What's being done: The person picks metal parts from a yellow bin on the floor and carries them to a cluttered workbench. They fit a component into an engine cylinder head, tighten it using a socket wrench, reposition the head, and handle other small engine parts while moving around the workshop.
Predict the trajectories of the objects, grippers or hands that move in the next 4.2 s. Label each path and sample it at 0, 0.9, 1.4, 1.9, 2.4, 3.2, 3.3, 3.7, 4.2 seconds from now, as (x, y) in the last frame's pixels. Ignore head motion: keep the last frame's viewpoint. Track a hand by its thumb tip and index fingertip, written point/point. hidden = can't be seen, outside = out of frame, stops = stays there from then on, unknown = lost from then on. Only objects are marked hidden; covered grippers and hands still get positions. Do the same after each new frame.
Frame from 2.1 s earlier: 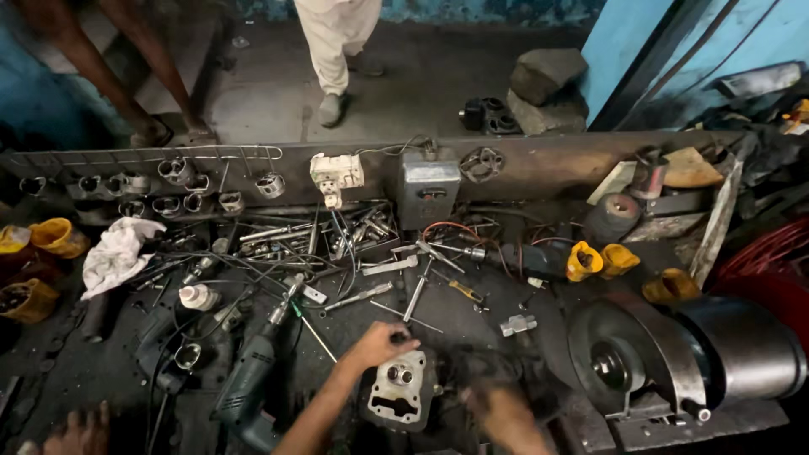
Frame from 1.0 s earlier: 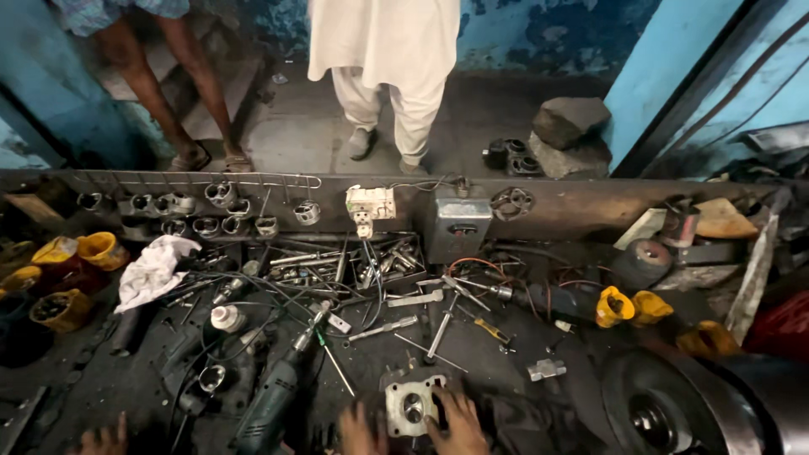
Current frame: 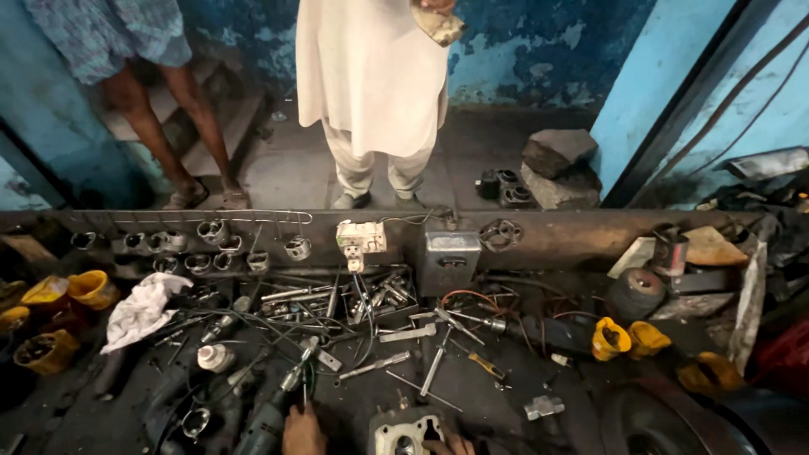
engine cylinder head: (407, 436) (429, 435) (429, 445) (431, 447) (420, 445) (419, 445) (417, 446) (401, 452) (401, 452)
curved beige metal bracket: (437, 23) (437, 23) (437, 23) (437, 23) (437, 23) (482, 151) (479, 178) (421, 343) (401, 394)
green-handled screwdriver: (305, 385) (312, 409) stops
left hand: (316, 428)/(310, 398) (416, 435)/(417, 408) (417, 447)/(421, 408) (418, 441)/(424, 411) outside/(406, 421) outside/(404, 425) outside/(400, 421) (405, 430)/(371, 346) (418, 429)/(399, 359)
right hand: (425, 446)/(421, 434) (435, 443)/(438, 428) (437, 432)/(440, 424) (453, 323)/(450, 313) (477, 91)/(467, 97) (492, 175)/(491, 174) (493, 204)/(492, 201) (447, 341)/(441, 331) (440, 399)/(435, 399)

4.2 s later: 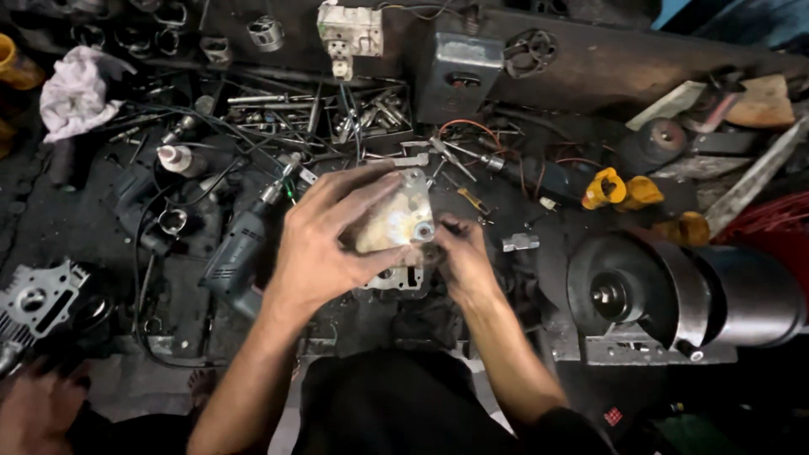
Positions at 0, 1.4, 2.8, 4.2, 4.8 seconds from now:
curved beige metal bracket: (394, 215) (374, 254) (393, 323) (342, 308) (340, 296)
left hand: (409, 251)/(396, 176) (388, 299)/(376, 227) (370, 321)/(397, 306) (311, 314)/(303, 259) (333, 330)/(316, 260)
right hand: (428, 226)/(423, 225) (436, 252)/(432, 261) (408, 316)/(396, 294) (406, 305)/(376, 281) (372, 311)/(363, 298)

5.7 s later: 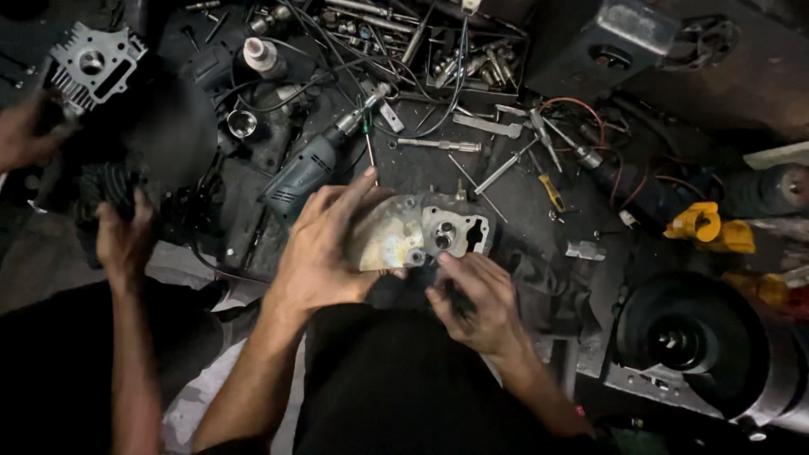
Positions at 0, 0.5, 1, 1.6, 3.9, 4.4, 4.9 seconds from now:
curved beige metal bracket: (388, 234) (405, 250) (411, 261) (439, 302) (460, 280) (414, 233) (330, 330)
left hand: (401, 273)/(369, 169) (405, 287)/(399, 201) (415, 295)/(410, 222) (460, 332)/(448, 263) unknown
right hand: (426, 285)/(436, 255) (452, 285)/(446, 266) (458, 290)/(456, 250) (448, 303)/(446, 303) (511, 258)/(508, 258) (461, 220)/(456, 218) (349, 297)/(351, 292)

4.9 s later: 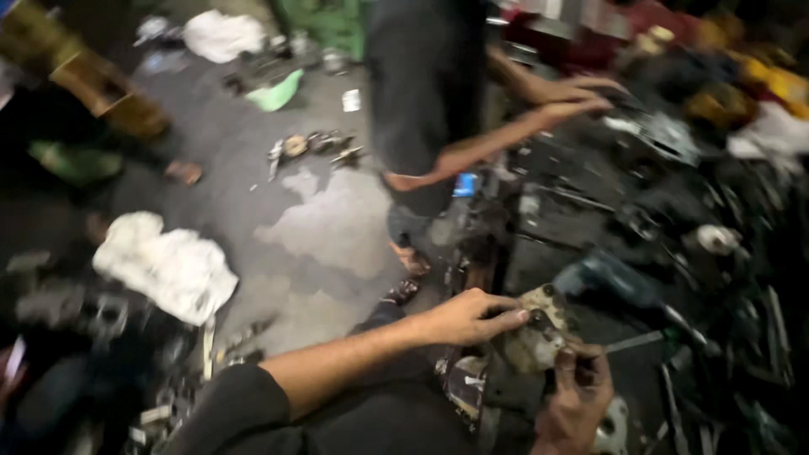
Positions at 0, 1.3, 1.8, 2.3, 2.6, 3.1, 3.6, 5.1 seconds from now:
curved beige metal bracket: (536, 331) (201, 296) (152, 301) (185, 323) (185, 340) (186, 357) (181, 334) (168, 258)
left hand: (520, 316)/(525, 311) (154, 293)/(166, 294) (116, 306)/(123, 307) (133, 343)/(145, 350) (137, 365)/(149, 375) (155, 372)/(161, 373) (161, 344)/(167, 347) (135, 261)/(138, 264)
right hand: (565, 346)/(562, 347) (218, 276)/(240, 271) (179, 275)/(197, 271) (183, 302)/(197, 303) (178, 322)/(190, 322) (182, 341)/(194, 341) (91, 254)/(138, 263) (156, 119)/(176, 126)

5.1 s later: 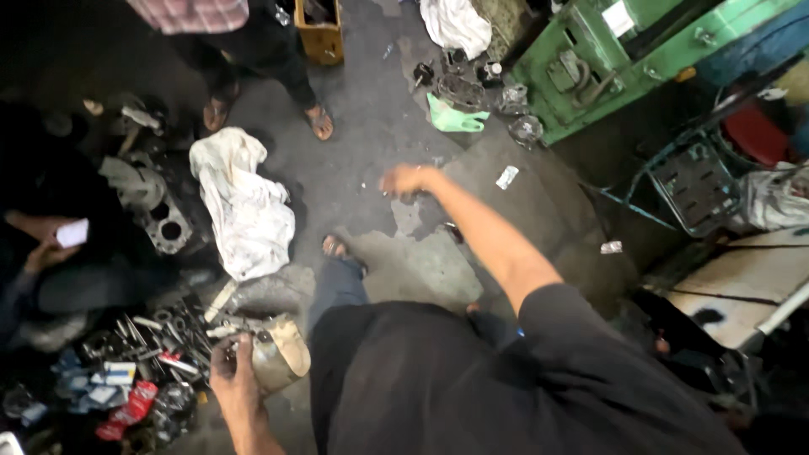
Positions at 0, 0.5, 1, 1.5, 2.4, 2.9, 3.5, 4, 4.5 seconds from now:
curved beige metal bracket: (273, 354) (285, 162) outside outside outside hidden hidden (413, 1) outside
white woven sack: (455, 23) (455, 23) (455, 23) (455, 23) (450, 27) (454, 36) (452, 18) (460, 6) (454, 10)
left hand: (244, 339)/(243, 338) (280, 155)/(268, 157) outside outside outside outside/(449, 13) outside outside outside
right hand: (365, 190)/(373, 195) (422, 137)/(433, 141) (457, 95)/(460, 110) outside (470, 22)/(468, 22) (465, 28)/(467, 34) outside outside (479, 9)/(492, 8)

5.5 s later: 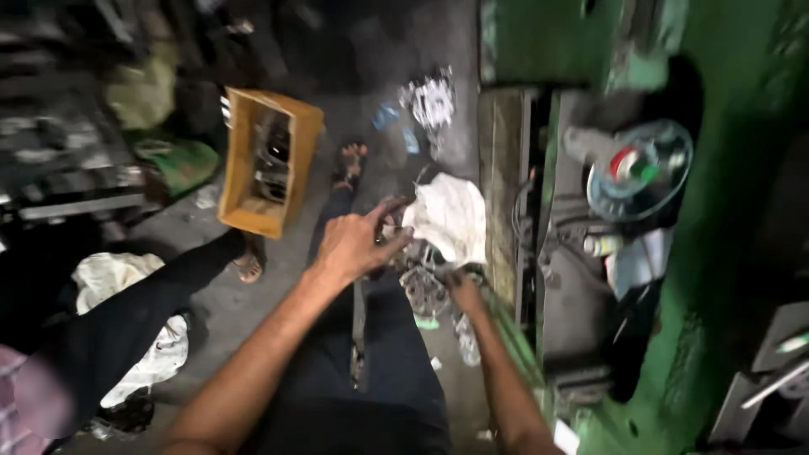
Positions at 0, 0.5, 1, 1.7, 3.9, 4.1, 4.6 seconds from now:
curved beige metal bracket: (386, 234) (337, 238) (188, 252) (75, 60) (316, 100) (306, 95) outside
left hand: (406, 238)/(393, 207) (338, 217)/(336, 208) (182, 228)/(145, 195) (70, 11)/outside (333, 68)/(307, 102) (326, 76)/(293, 97) outside
right hand: (441, 267)/(448, 261) (466, 282)/(460, 277) (490, 227)/(478, 216) outside unknown

